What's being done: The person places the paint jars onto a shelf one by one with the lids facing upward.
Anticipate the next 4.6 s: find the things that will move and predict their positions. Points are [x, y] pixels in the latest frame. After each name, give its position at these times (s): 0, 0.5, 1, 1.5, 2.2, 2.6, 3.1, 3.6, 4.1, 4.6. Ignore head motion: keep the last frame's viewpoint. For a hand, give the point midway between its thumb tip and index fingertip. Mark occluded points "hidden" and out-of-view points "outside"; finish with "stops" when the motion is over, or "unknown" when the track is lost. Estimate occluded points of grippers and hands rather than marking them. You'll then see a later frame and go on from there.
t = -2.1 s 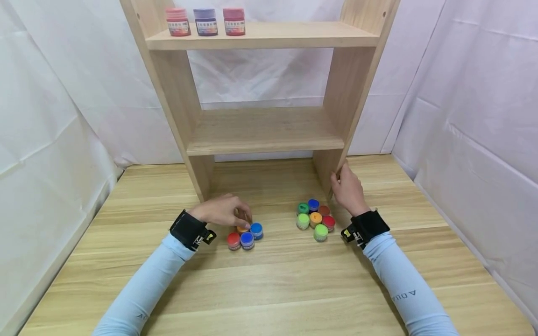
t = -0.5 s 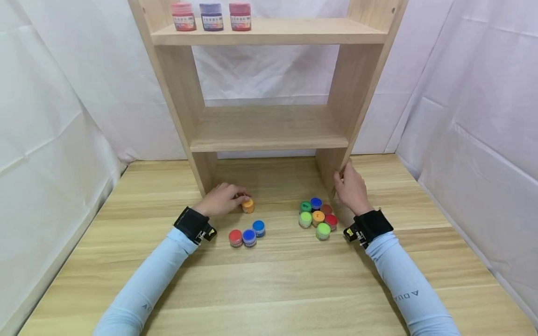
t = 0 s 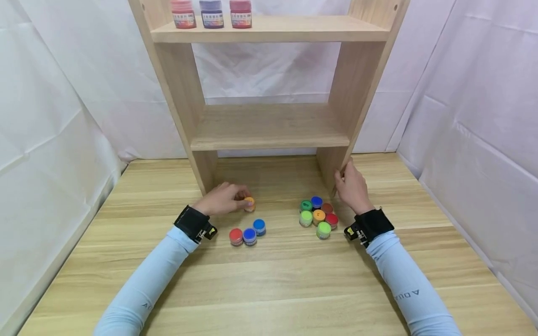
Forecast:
orange paint jar: [250, 203] [250, 204] [250, 204] [250, 199] [250, 187] [251, 182] [255, 173] [262, 153] [266, 133] [268, 84]
left hand: [251, 204] [253, 206] [252, 208] [253, 201] [252, 189] [253, 183] [257, 174] [265, 155] [268, 131] [268, 81]

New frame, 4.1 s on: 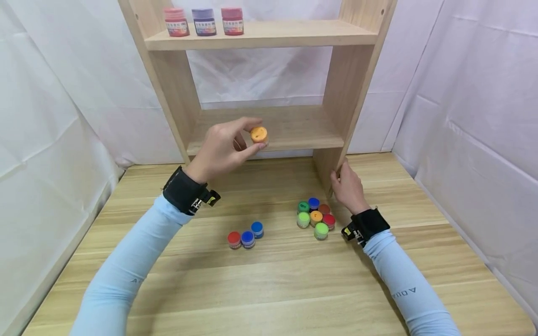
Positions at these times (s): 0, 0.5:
orange paint jar: [260, 136] [260, 88]
left hand: [262, 134] [260, 86]

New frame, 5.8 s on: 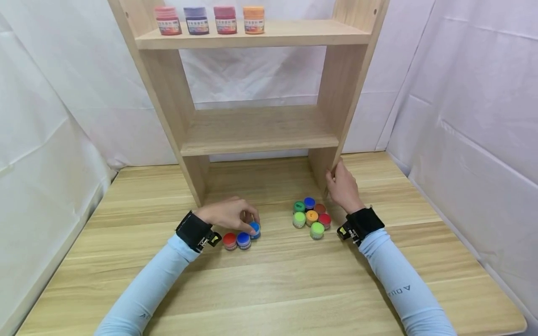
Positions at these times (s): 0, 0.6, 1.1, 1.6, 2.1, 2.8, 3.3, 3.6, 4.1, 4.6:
light blue paint jar: [254, 230] [252, 218] [247, 206] [247, 206] [247, 206] [248, 204] [248, 192] [249, 187] [254, 176] [258, 155]
left hand: [256, 232] [255, 221] [250, 205] [251, 209] [250, 209] [250, 207] [249, 194] [251, 189] [255, 177] [260, 155]

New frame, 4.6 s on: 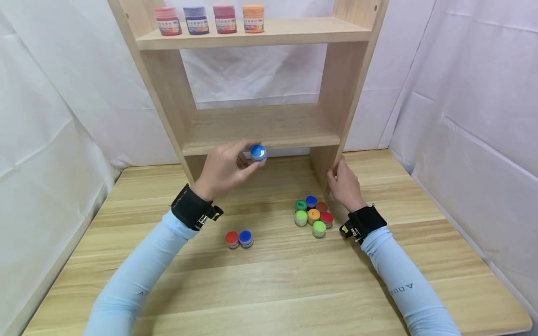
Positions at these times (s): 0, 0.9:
light blue paint jar: [258, 154] [265, 68]
left hand: [260, 154] [267, 64]

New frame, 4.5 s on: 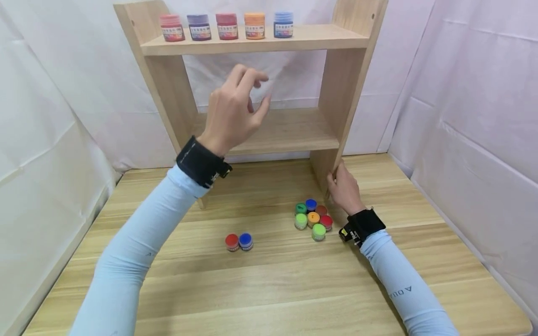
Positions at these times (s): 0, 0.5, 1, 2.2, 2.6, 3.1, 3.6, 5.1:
dark blue paint jar: [245, 242] [245, 242] [245, 242] [246, 239] [248, 226] [244, 211] [243, 207] [246, 204]
left hand: [267, 85] [267, 154] [263, 202] [252, 235] [250, 222] [246, 207] stops

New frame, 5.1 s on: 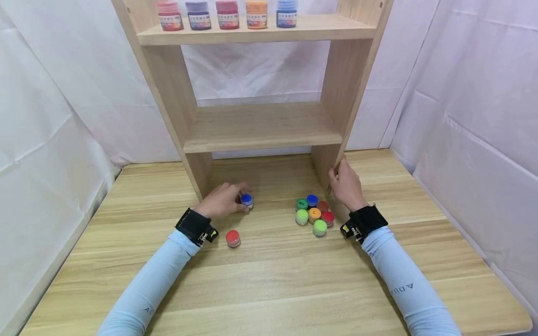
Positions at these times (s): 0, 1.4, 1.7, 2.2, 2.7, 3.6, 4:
dark blue paint jar: [247, 201] [258, 185] [261, 177] [270, 161] [288, 138] [312, 55] [318, 22]
left hand: [250, 202] [260, 188] [263, 179] [273, 162] [291, 139] [317, 50] [324, 17]

